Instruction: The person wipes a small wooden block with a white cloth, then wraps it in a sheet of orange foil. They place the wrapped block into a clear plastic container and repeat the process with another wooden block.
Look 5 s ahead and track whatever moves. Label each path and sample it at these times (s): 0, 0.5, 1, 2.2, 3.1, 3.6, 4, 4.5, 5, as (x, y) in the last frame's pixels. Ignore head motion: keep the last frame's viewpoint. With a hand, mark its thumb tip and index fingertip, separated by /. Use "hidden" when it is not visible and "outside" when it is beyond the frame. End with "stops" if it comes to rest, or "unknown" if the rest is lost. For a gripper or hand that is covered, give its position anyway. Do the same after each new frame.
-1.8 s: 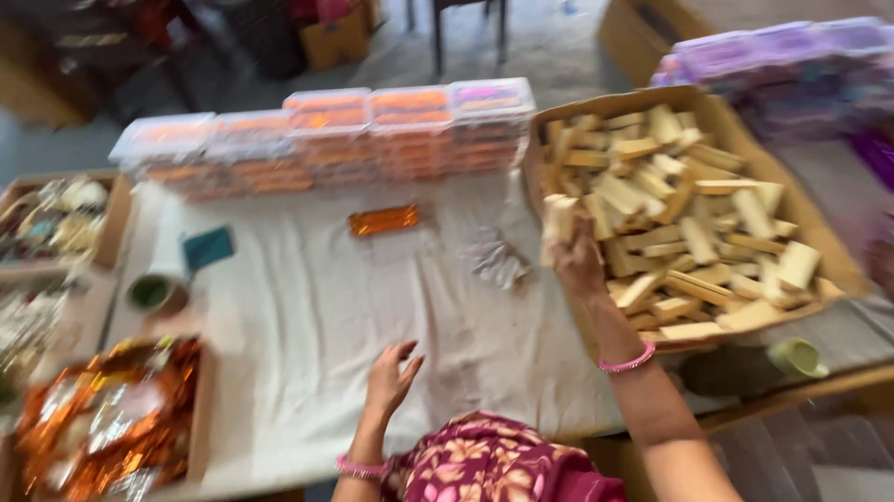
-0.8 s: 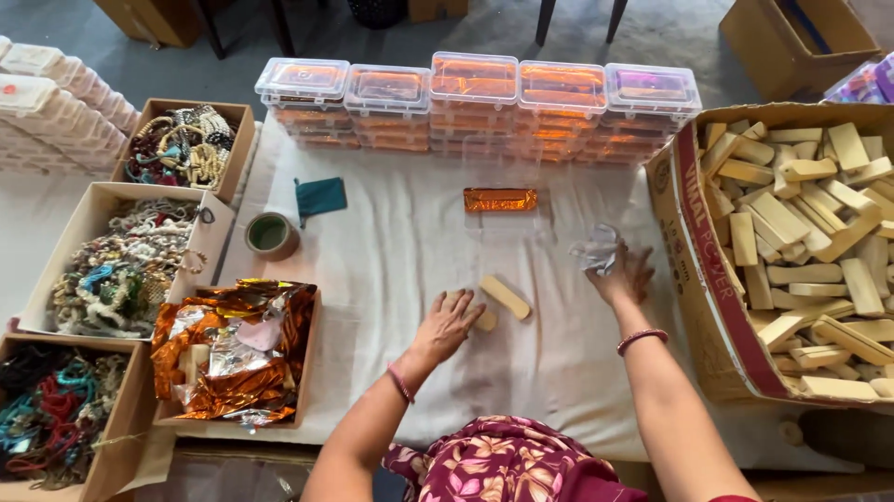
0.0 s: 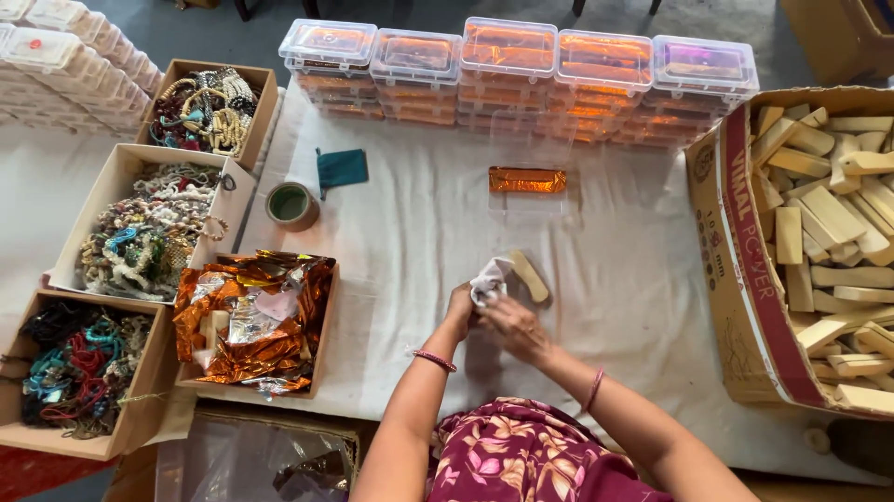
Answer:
white cloth: (489, 282) (505, 272) (508, 287) (515, 265) (483, 308) (478, 306) (484, 306) (499, 291) (517, 263)
small wooden block: (478, 303) (487, 295) (492, 284) (488, 302) (492, 289) (492, 292) (485, 314) (493, 316) (497, 310)
left hand: (478, 281)/(493, 284) (470, 267)/(492, 286) (491, 281)/(499, 287) (489, 298)/(495, 292) (482, 285)/(494, 283) (478, 284)/(493, 281) (482, 289)/(499, 287) (490, 288)/(509, 304) (496, 295)/(507, 295)
right hand: (484, 323)/(481, 306) (497, 289)/(490, 272) (504, 292)/(505, 277) (521, 280)/(515, 267) (509, 303)/(495, 290) (486, 323)/(480, 308) (499, 320)/(484, 303) (497, 312)/(499, 292) (512, 289)/(517, 279)

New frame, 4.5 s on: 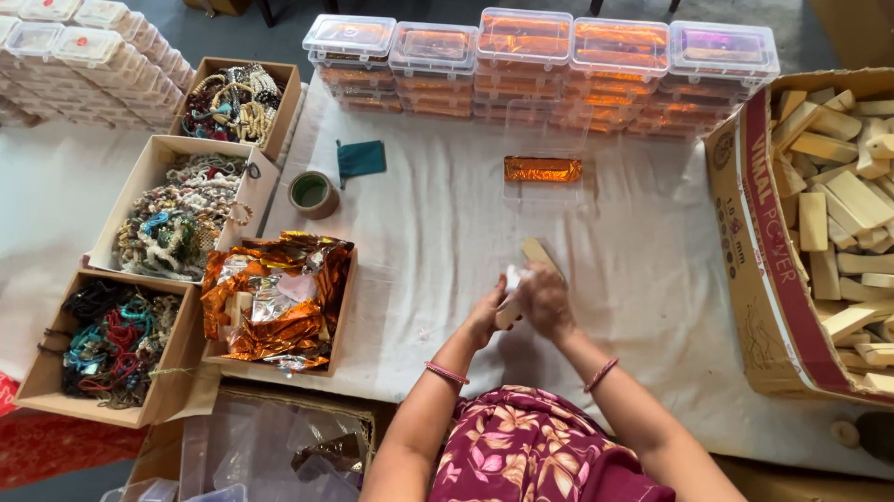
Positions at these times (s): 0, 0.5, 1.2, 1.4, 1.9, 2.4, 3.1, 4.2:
white cloth: (513, 279) (531, 253) (499, 298) (523, 277) (538, 255) (533, 264) (511, 269) (492, 284)
small wooden block: (508, 307) (512, 301) (511, 287) (513, 305) (514, 302) (510, 297) (508, 302) hidden
small wooden block: (541, 257) (541, 257) (541, 257) (541, 257) (541, 257) (541, 257) (541, 257) (516, 275)
left hand: (504, 279)/(524, 295) (511, 285)/(522, 287) (495, 274)/(518, 276) (516, 282)/(529, 295) (519, 288)/(526, 295) (508, 281)/(518, 279) stops
right hand: (511, 301)/(513, 281) (527, 279)/(531, 269) (508, 318)/(495, 306) (521, 276)/(522, 267) (538, 273)/(536, 264) (538, 264)/(538, 255) (511, 279)/(511, 259) (500, 307)/(491, 281)

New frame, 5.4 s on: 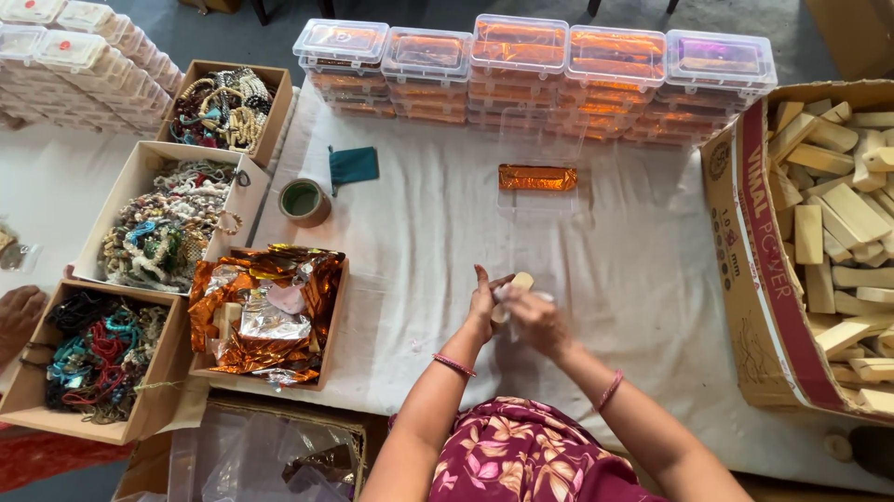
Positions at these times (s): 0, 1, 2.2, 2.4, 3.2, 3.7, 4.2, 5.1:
white cloth: (514, 294) (535, 290) (516, 297) (539, 287) (531, 280) (510, 296) (515, 295) (525, 299)
right hand: (510, 316)/(503, 307) (515, 299)/(514, 279) (513, 315)/(505, 291) (523, 300)/(518, 281) (516, 306)/(514, 282) (514, 315)/(505, 291) (513, 308)/(508, 287) (509, 314)/(502, 295)

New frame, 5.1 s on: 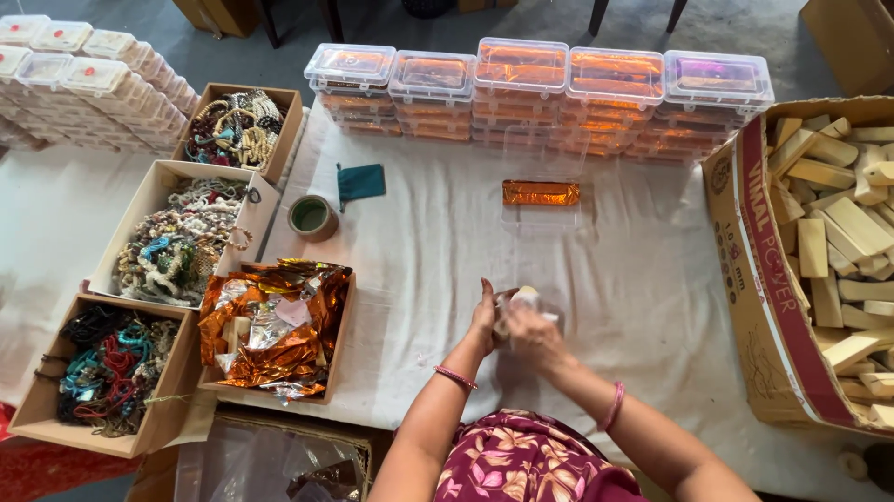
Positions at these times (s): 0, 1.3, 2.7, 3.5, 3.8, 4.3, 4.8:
white cloth: (525, 311) (534, 299) (531, 296) (533, 293) (533, 295) (532, 294) (516, 305)
small wooden block: (520, 303) (505, 317) (505, 318) (505, 314) (504, 316) (506, 315) (511, 307)
right hand: (510, 327)/(502, 307) (525, 318)/(522, 298) (517, 319)/(516, 292) (520, 313)/(516, 296) (515, 314)/(512, 299) (515, 317)/(512, 302) (511, 326)/(504, 306)

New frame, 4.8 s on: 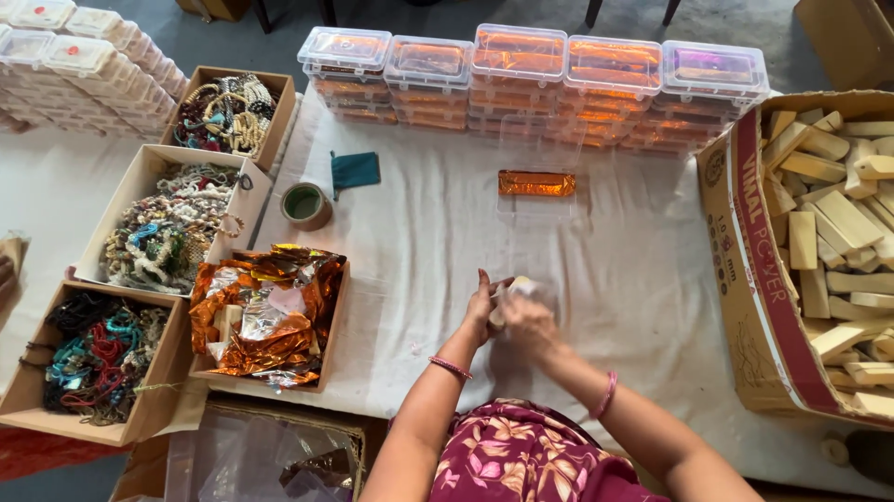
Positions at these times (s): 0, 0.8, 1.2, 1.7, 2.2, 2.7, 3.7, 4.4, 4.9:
left hand: (480, 269)/(513, 279) (481, 271)/(516, 282) (496, 285)/(511, 284) (497, 287)/(506, 291) (499, 285)/(511, 296) (502, 285)/(513, 298) (499, 279)/(514, 293) (498, 287)/(507, 297) (493, 281)/(513, 297)

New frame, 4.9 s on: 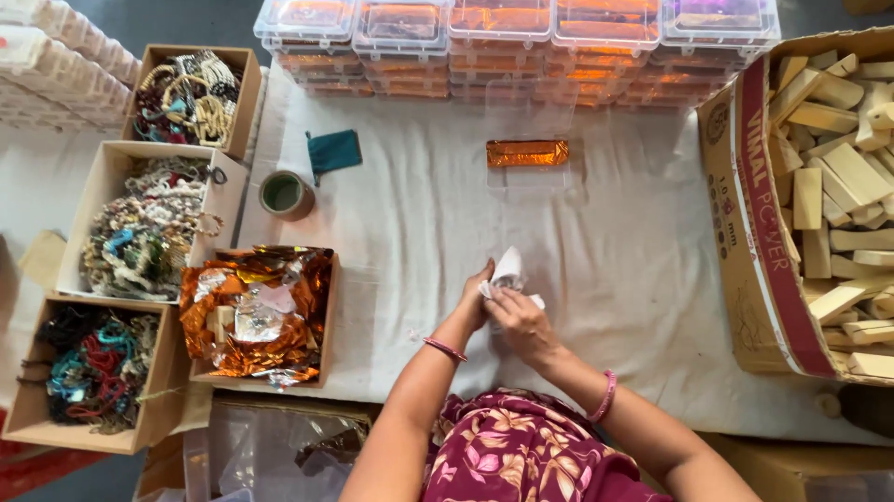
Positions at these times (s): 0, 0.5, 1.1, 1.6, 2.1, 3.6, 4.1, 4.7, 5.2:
white cloth: (506, 275) (522, 262) (491, 294) (490, 289) (492, 270) (537, 262) (503, 281) (539, 254) (529, 258)
small wooden block: (493, 289) (502, 282) (502, 269) (503, 270) (495, 284) (502, 271) (519, 271) (515, 282) (511, 290)
left hand: (489, 259)/(511, 274) (500, 256)/(511, 271) (490, 261)/(507, 270) (494, 261)/(519, 274) (474, 254)/(506, 261) (513, 279)/(511, 272) (505, 268)/(521, 265) (508, 270)/(512, 256) (503, 274)/(514, 266)
right hand: (507, 307)/(495, 292) (528, 267)/(520, 252) (514, 304)/(506, 291) (506, 303)/(499, 294) (503, 295)/(500, 284) (548, 267)/(542, 254) (526, 297)/(512, 282) (551, 259)/(552, 259) (544, 275)/(541, 267)

